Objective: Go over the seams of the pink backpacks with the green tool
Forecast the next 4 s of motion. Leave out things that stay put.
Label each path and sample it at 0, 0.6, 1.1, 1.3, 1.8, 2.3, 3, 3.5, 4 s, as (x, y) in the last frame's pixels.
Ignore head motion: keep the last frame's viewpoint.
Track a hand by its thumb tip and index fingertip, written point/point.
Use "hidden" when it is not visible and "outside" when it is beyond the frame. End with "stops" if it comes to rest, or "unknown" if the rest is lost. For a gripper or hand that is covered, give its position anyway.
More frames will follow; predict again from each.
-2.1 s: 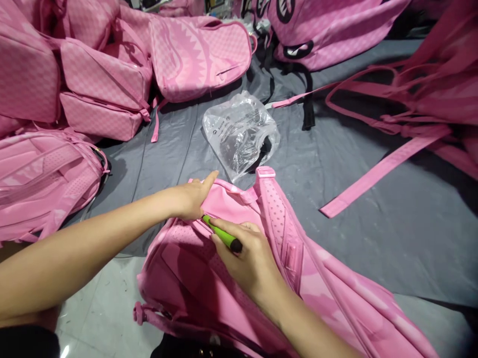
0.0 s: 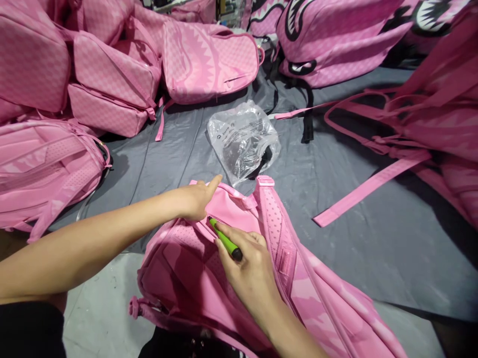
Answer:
green pen-shaped tool: (226, 241) (353, 211) (336, 197) (330, 191) (313, 177) (290, 274) (218, 229) (210, 222) (257, 265)
pink shark-print backpack: (258, 288) (238, 273) (235, 249) (235, 255) (230, 279) (230, 279) (226, 284) (241, 291) (239, 289)
small black tag: hidden hidden (264, 155) (265, 154) (253, 175) (225, 243) hidden hidden hidden
left hand: (202, 213)/(220, 176) (199, 212)/(219, 177) (200, 211)/(218, 177) (199, 210)/(220, 177) (245, 192)/(248, 171) (225, 248)/(224, 241) (187, 234)/(181, 220) (193, 231)/(184, 218) (192, 234)/(179, 219)
right hand: (220, 237)/(212, 222) (314, 196)/(298, 184) (257, 164)/(261, 160) (262, 165)/(264, 166) (275, 179)/(285, 187) (250, 254)/(249, 256) (221, 234)/(223, 236) (200, 226)/(208, 226) (260, 255)/(261, 260)

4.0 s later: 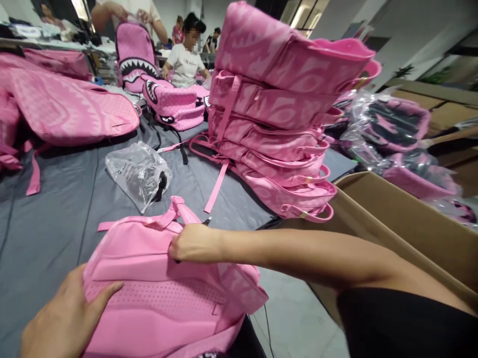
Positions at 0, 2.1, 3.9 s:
green pen-shaped tool: (176, 259) hidden outside
pink shark-print backpack: (170, 288) hidden (211, 175)
clear plastic bag of tags: (139, 174) (104, 185) (78, 183)
left hand: (115, 272)/(96, 268) (102, 220)/(99, 206) unknown

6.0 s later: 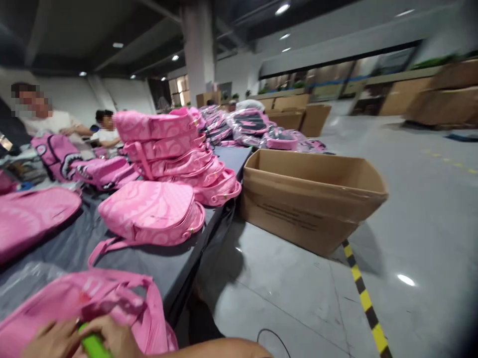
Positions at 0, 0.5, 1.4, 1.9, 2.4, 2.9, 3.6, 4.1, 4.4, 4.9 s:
green pen-shaped tool: hidden (136, 294) (122, 305) (118, 300) (117, 303) (110, 349) (98, 347) (118, 317) (125, 288) (116, 267)
pink shark-print backpack: hidden outside outside outside outside outside outside outside outside (77, 343)

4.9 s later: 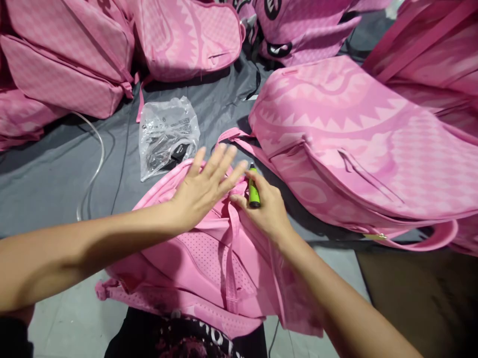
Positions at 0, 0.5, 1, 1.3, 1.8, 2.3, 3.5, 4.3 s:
green pen-shaped tool: (253, 186) (242, 227) (246, 234) (234, 220) (239, 226) (232, 222) (219, 225) (220, 231)
pink shark-print backpack: (205, 254) (205, 248) (203, 247) (202, 246) (202, 241) (201, 240) (196, 242) (201, 249)
left hand: (217, 194)/(243, 167) (217, 198)/(241, 175) (216, 200)/(240, 174) (216, 193)/(238, 172) (214, 192)/(239, 172) (214, 194)/(238, 172) (216, 187)/(239, 172) (195, 203)/(230, 165)
right hand: (231, 195)/(237, 174) (239, 225)/(227, 219) (232, 240)/(227, 212) (224, 226)/(218, 215) (233, 224)/(219, 215) (227, 222)/(214, 213) (212, 216)/(205, 212) (212, 224)/(205, 215)

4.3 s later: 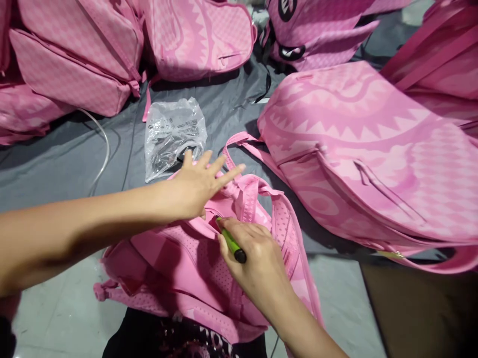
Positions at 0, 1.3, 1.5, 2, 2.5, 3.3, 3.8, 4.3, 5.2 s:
green pen-shaped tool: (232, 242) (196, 239) (197, 233) (197, 233) (198, 232) (206, 232) (204, 232) (182, 237) (161, 237)
pink shark-print backpack: (209, 259) (223, 264) (225, 261) (230, 260) (230, 255) (229, 254) (230, 258) (232, 259) (218, 260)
left hand: (203, 209)/(243, 171) (176, 194)/(208, 164) (174, 207)/(207, 163) (172, 199)/(207, 166) (169, 196)/(205, 166) (167, 190)/(203, 163) (167, 193)/(198, 163) (155, 200)/(186, 164) (141, 204)/(154, 161)
right hand: (223, 234)/(215, 223) (192, 231)/(182, 224) (191, 225)/(185, 214) (193, 227)/(188, 215) (193, 225)/(189, 216) (204, 224)/(196, 218) (201, 225)/(196, 221) (185, 232)/(178, 234) (156, 234)/(152, 223)

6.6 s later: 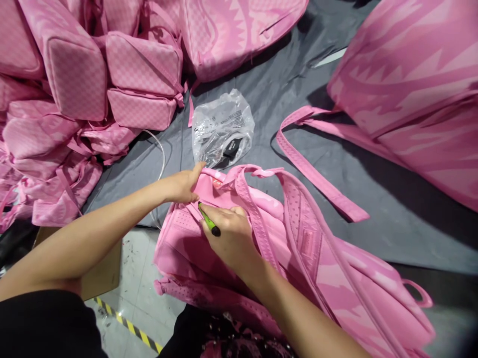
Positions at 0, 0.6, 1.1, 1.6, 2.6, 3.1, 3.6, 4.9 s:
green pen-shaped tool: (210, 222) (214, 222) (225, 228) (224, 225) (217, 227) (213, 220) (263, 142) (242, 205)
pink shark-print backpack: (282, 264) (283, 264) (280, 259) (276, 254) (282, 261) (273, 251) (234, 250) (187, 306)
left hand: (196, 198)/(204, 164) (201, 212)/(200, 199) (189, 209)/(198, 210) (192, 217)/(198, 214) (195, 199)/(212, 163) (194, 199)/(212, 165) (187, 197)/(211, 168) (186, 204)/(199, 208)
right hand: (203, 217)/(198, 209) (207, 219)/(202, 210) (216, 222)/(210, 224) (215, 221)/(207, 213) (209, 223)/(201, 215) (202, 219)/(195, 208) (251, 147)/(247, 142) (196, 198)/(207, 202)

